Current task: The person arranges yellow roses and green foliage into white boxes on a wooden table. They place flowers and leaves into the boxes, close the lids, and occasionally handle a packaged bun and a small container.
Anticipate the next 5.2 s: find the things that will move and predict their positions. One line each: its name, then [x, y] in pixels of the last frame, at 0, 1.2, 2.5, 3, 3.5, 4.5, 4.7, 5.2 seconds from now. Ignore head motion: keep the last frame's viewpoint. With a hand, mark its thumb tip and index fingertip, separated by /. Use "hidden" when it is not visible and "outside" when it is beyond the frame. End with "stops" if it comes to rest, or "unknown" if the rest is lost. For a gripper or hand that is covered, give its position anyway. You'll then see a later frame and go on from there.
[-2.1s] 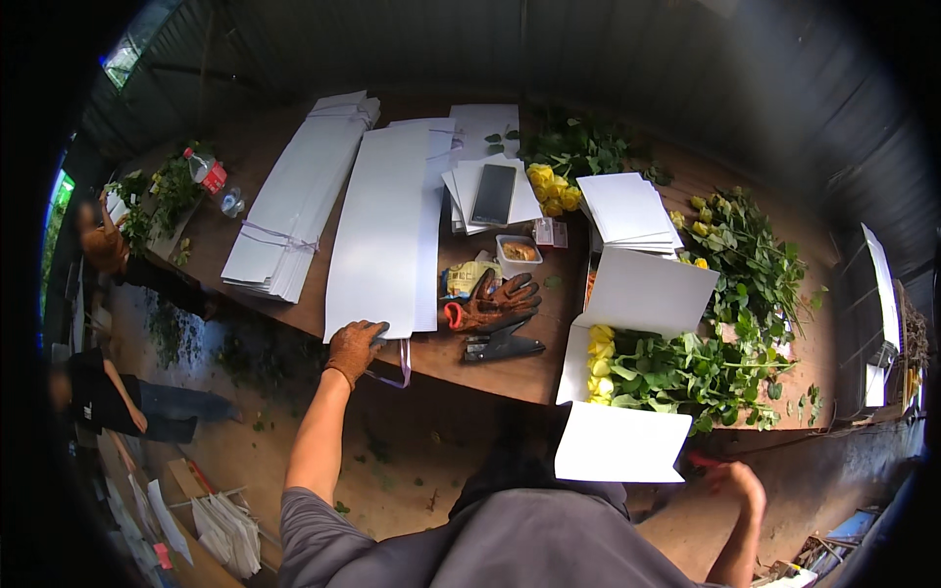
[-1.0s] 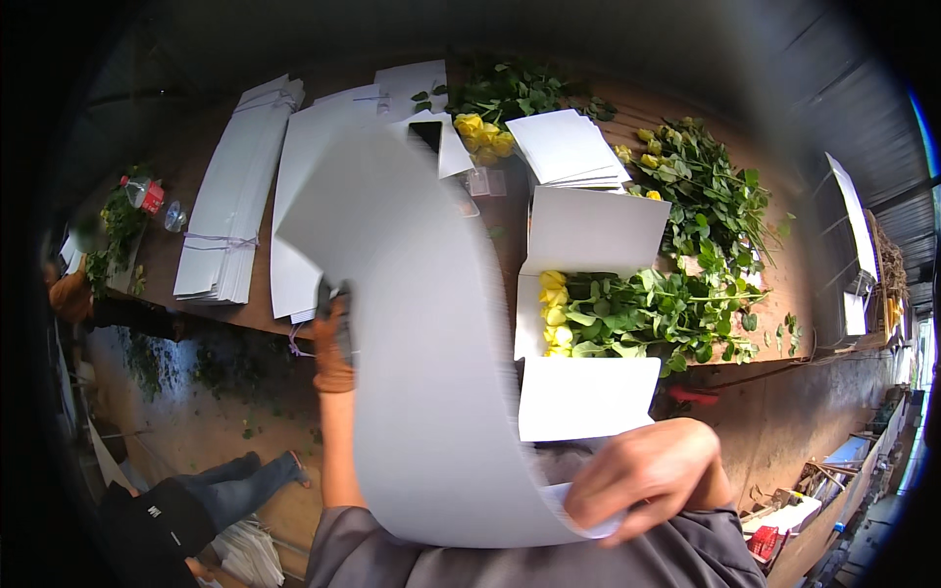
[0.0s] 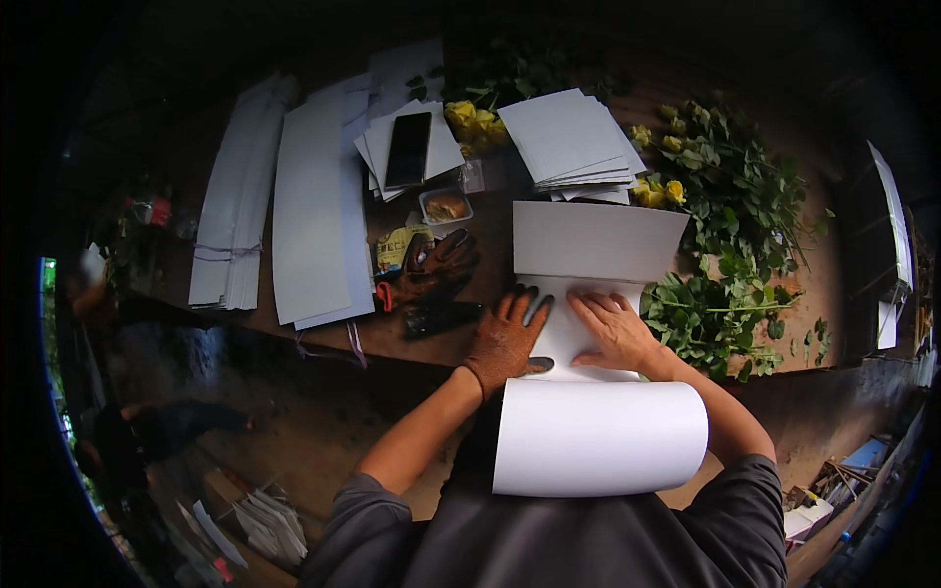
long white corrugated paper sheet: [588, 404] [572, 376] [579, 370] [578, 366] [586, 360] [579, 366] [579, 369] [574, 394]
large open yellow rose: hidden [668, 148] [775, 193] [789, 234] [494, 75] [449, 106] stops
yellow rose with leafy stem: hidden hidden [702, 248] [702, 248] [702, 248] [783, 217] [759, 255] [550, 369]
left hand: [542, 368]/[542, 304] [540, 375]/[558, 330] [542, 374]/[566, 327] [542, 372]/[567, 326] [546, 373]/[571, 326] [544, 372]/[567, 326] [544, 373]/[566, 327] [551, 349]/[565, 324]
right hand: [580, 361]/[572, 300] [689, 174]/[689, 176] [795, 220]/[792, 202] [810, 245]/[813, 226] [565, 42]/[536, 23] [786, 242]/[784, 219] [775, 281]/[764, 252] [582, 369]/[571, 367]

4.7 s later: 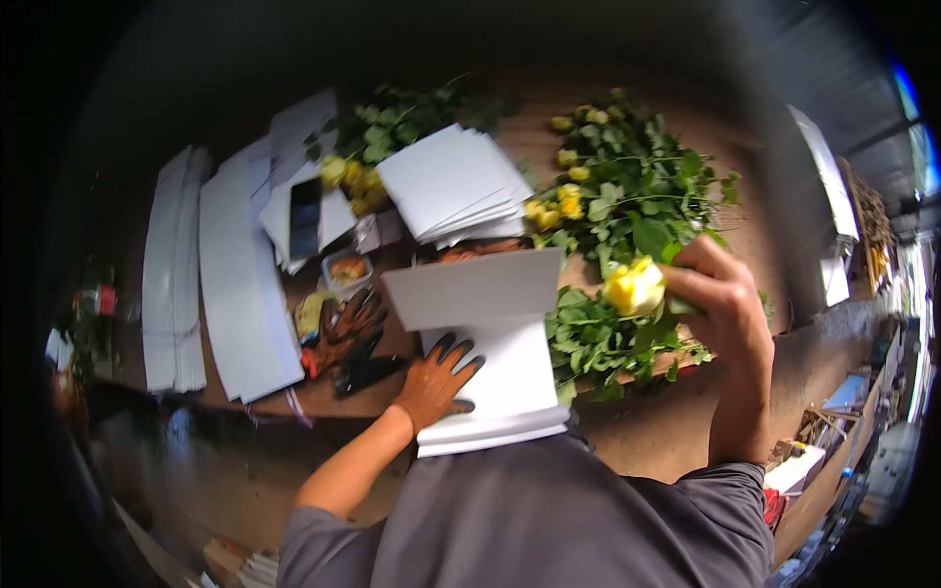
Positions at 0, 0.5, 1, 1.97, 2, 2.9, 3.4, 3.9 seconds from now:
long white corrugated paper sheet: [500, 400] [498, 424] [489, 426] [497, 427] [495, 428] [486, 428] [494, 427] [495, 427]
yellow rose with leafy stem: [634, 287] [469, 405] stops
yellow rose with leafy stem: [569, 196] [569, 196] [569, 196] [569, 196] [569, 196] [569, 203] [622, 257] [462, 372]
left hand: [467, 408]/[479, 362] [468, 385]/[477, 359] [468, 408]/[463, 392] [472, 407]/[468, 360] [472, 407]/[466, 356] [464, 403]/[472, 379] [467, 399]/[471, 378] [470, 392]/[457, 349]
right hand: [669, 299]/[648, 274] [502, 399]/[492, 398] [585, 280]/[584, 278] [512, 382]/[508, 372] [504, 384]/[501, 374] [595, 212]/[589, 208] [657, 260]/[642, 243] [492, 367]/[485, 364]

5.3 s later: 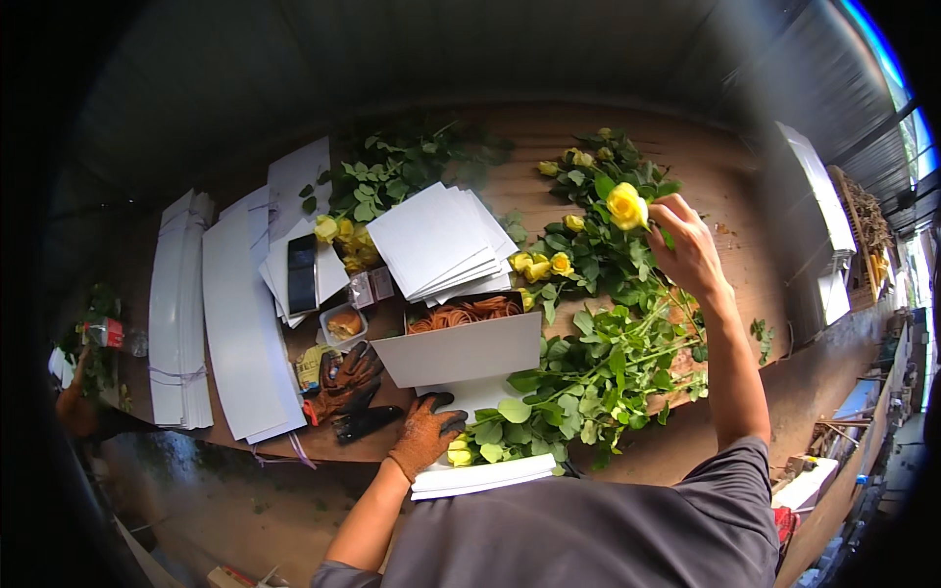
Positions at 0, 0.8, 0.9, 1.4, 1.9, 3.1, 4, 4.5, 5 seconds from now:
yellow rose with leafy stem: [626, 206] [444, 404] [443, 405] [454, 414] stops
yellow rose with leafy stem: [573, 223] [573, 223] [573, 223] [573, 223] [578, 227] [475, 418] [440, 417] [441, 387] [435, 394]
left hand: [459, 432]/[462, 415] [462, 427]/[442, 389] [462, 426]/[437, 387] [456, 432]/[451, 397] [450, 436]/[446, 403] [460, 426]/[460, 397] [460, 427]/[457, 401] [458, 429]/[452, 397] [454, 430]/[444, 394]
right hand: [652, 231]/[644, 214] [499, 410]/[481, 399] [496, 409]/[473, 399] [490, 415]/[473, 404] [596, 242]/[590, 231] [543, 385]/[516, 377] [511, 413]/[476, 398] [492, 402]/[467, 388] [490, 440]/[480, 421]

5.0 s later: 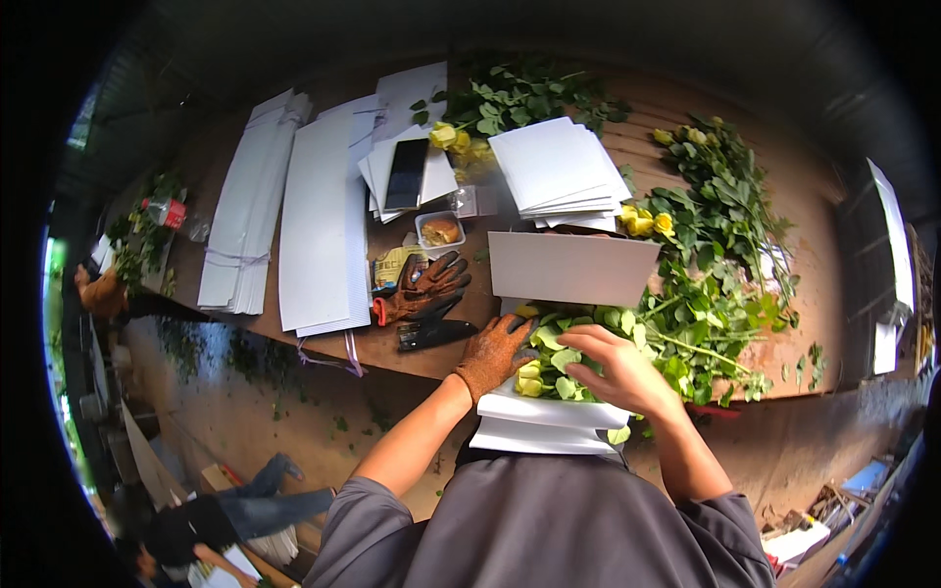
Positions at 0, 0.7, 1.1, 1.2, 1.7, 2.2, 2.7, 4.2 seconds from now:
long white corrugated paper sheet: [550, 413] [567, 423] [582, 301] [575, 284] [569, 283] [563, 279] [523, 299] [504, 322]
left hand: [529, 360]/[530, 321] [536, 343]/[542, 310] [532, 337]/[538, 315] [529, 337]/[534, 311] [510, 354]/[510, 319] [524, 389]/[551, 349] [518, 397]/[540, 356] [518, 403]/[529, 364]
right hand: [576, 370]/[570, 349] [626, 476]/[629, 475] [583, 381]/[576, 331] [566, 380]/[562, 317] [551, 376]/[555, 304] [563, 407]/[539, 360] [708, 185]/[729, 154] [723, 175]/[730, 163]

